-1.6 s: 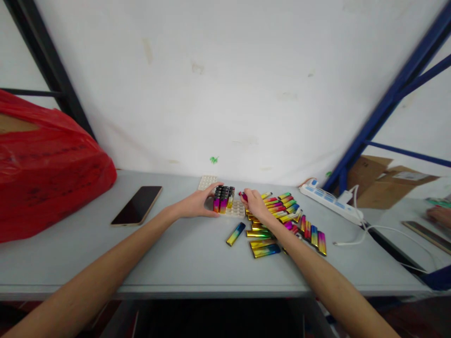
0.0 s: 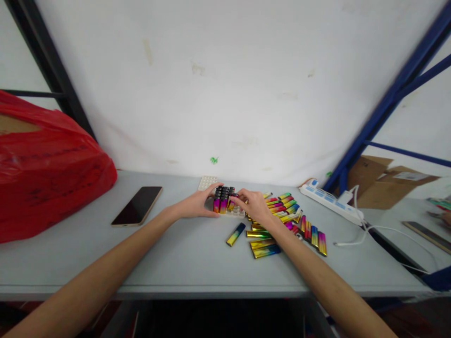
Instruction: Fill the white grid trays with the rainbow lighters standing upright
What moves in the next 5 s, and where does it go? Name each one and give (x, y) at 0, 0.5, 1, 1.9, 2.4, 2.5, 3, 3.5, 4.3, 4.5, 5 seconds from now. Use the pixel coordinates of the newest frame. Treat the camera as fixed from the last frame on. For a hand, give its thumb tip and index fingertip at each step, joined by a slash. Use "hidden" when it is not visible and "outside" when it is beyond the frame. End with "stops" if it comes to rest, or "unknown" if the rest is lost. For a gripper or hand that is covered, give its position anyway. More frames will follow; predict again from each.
red and gold lighter: hidden hidden hidden (251, 189) (254, 190) (252, 194) (248, 198) (245, 194) (231, 206) stops
right hand: (228, 198)/(235, 202) (228, 201)/(233, 203) (233, 197)/(238, 204) (251, 192)/(249, 187) (253, 177)/(250, 195) (250, 179)/(251, 199) (244, 187)/(249, 202) (245, 184)/(237, 193) (228, 205)/(236, 204) (228, 206)/(236, 206) (232, 198)/(240, 205)

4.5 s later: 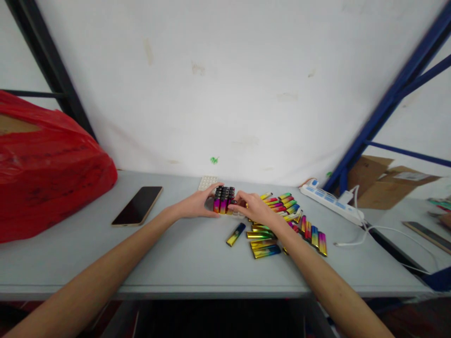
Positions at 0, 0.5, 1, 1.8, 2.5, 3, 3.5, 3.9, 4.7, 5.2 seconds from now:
red and gold lighter: hidden hidden (253, 205) (252, 192) (249, 191) (250, 195) (247, 193) (239, 193) (237, 197) (237, 197)
right hand: (228, 206)/(235, 206) (232, 198)/(240, 205) (252, 199)/(249, 197) (251, 193)/(250, 193) (244, 186)/(243, 193) (246, 184)/(251, 199) (245, 184)/(239, 192) (240, 192)/(241, 190) (230, 211)/(233, 213) (234, 236)/(235, 230)

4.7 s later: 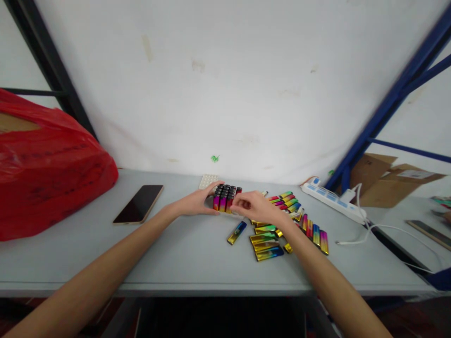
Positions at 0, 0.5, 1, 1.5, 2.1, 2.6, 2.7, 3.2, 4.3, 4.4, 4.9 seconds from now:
blue and gold lighter: (237, 233) (237, 227) (239, 203) (243, 189) (250, 193) (250, 191) (248, 190) (240, 194) (237, 198) stops
right hand: (231, 209)/(234, 212) (235, 234)/(236, 228) (234, 198)/(239, 198) (239, 188)/(238, 183) (240, 187)/(249, 200) (241, 186)/(244, 196) (241, 186)/(243, 194) (236, 193)/(242, 199) (252, 184)/(252, 191) (259, 184)/(259, 187) (253, 196)/(256, 186)

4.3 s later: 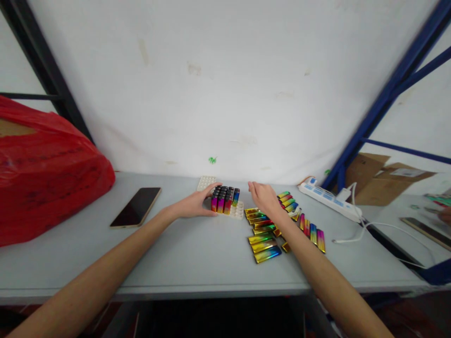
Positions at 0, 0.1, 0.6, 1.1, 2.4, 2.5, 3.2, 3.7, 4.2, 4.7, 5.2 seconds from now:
silver and gold lighter: (259, 197) (259, 197) (256, 195) (253, 188) (248, 189) (246, 191) (236, 199) stops
silver and gold lighter: (252, 211) (252, 211) (252, 211) (252, 211) (252, 211) (252, 211) (252, 211) (252, 211) (252, 211) (252, 206) (251, 191)
right hand: (249, 185)/(249, 192) (256, 185)/(256, 188) (251, 197)/(253, 187) (249, 187)/(249, 181) (249, 179)/(241, 188) (246, 181)/(241, 188) (234, 196)/(238, 195) (232, 200)/(238, 203) (248, 197)/(247, 199) (252, 209)/(250, 206) (247, 192)/(249, 187)

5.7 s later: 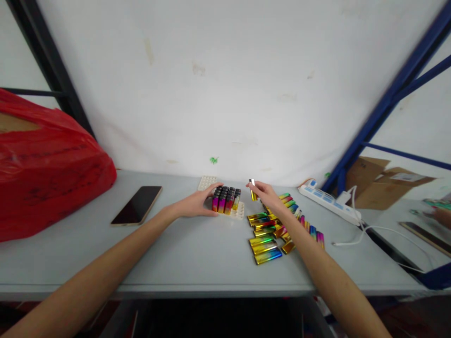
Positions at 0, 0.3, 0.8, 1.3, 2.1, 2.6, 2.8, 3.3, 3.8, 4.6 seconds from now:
silver and gold lighter: (253, 190) (255, 189) (253, 192) (252, 191) (240, 200) (236, 204) stops
green and gold lighter: (256, 217) (256, 217) (256, 217) (256, 217) (256, 217) (256, 217) (256, 217) (256, 217) (257, 213) (257, 192)
right hand: (248, 186)/(249, 190) (248, 183)/(250, 188) (244, 187)/(256, 200) (243, 188)/(250, 196) (238, 194)/(239, 196) (233, 204)/(237, 204) (234, 201)/(237, 204) (245, 206)/(251, 210) (250, 213)/(251, 213) (251, 192)/(255, 191)

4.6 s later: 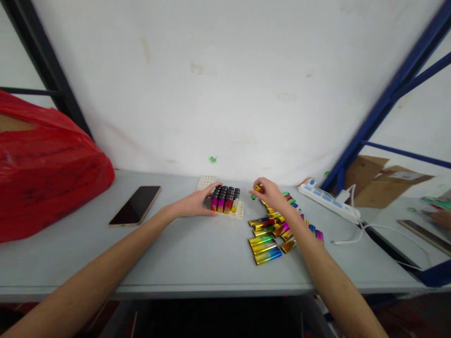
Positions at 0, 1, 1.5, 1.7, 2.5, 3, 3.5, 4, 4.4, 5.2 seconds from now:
green and gold lighter: (256, 192) (255, 189) (254, 193) (253, 192) (242, 201) (236, 206) (235, 207) stops
red and gold lighter: hidden hidden hidden hidden hidden hidden hidden (266, 202) (265, 201) (251, 188)
right hand: (250, 192)/(254, 190) (244, 186)/(251, 197) (244, 192)/(252, 199) (242, 190)/(252, 198) (237, 195)/(238, 197) (234, 207)/(236, 201) (231, 208)/(232, 201) (263, 185)/(264, 187) (260, 197)/(267, 197) (251, 182)/(252, 182)

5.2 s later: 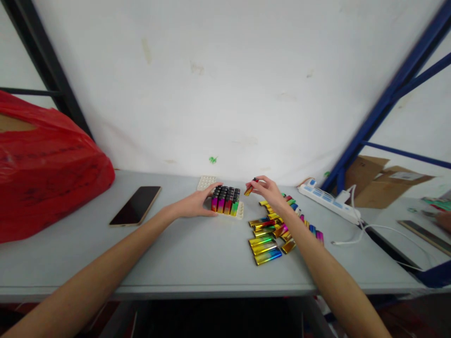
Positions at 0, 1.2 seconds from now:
right hand: (251, 182)/(253, 183) (245, 185)/(249, 194)

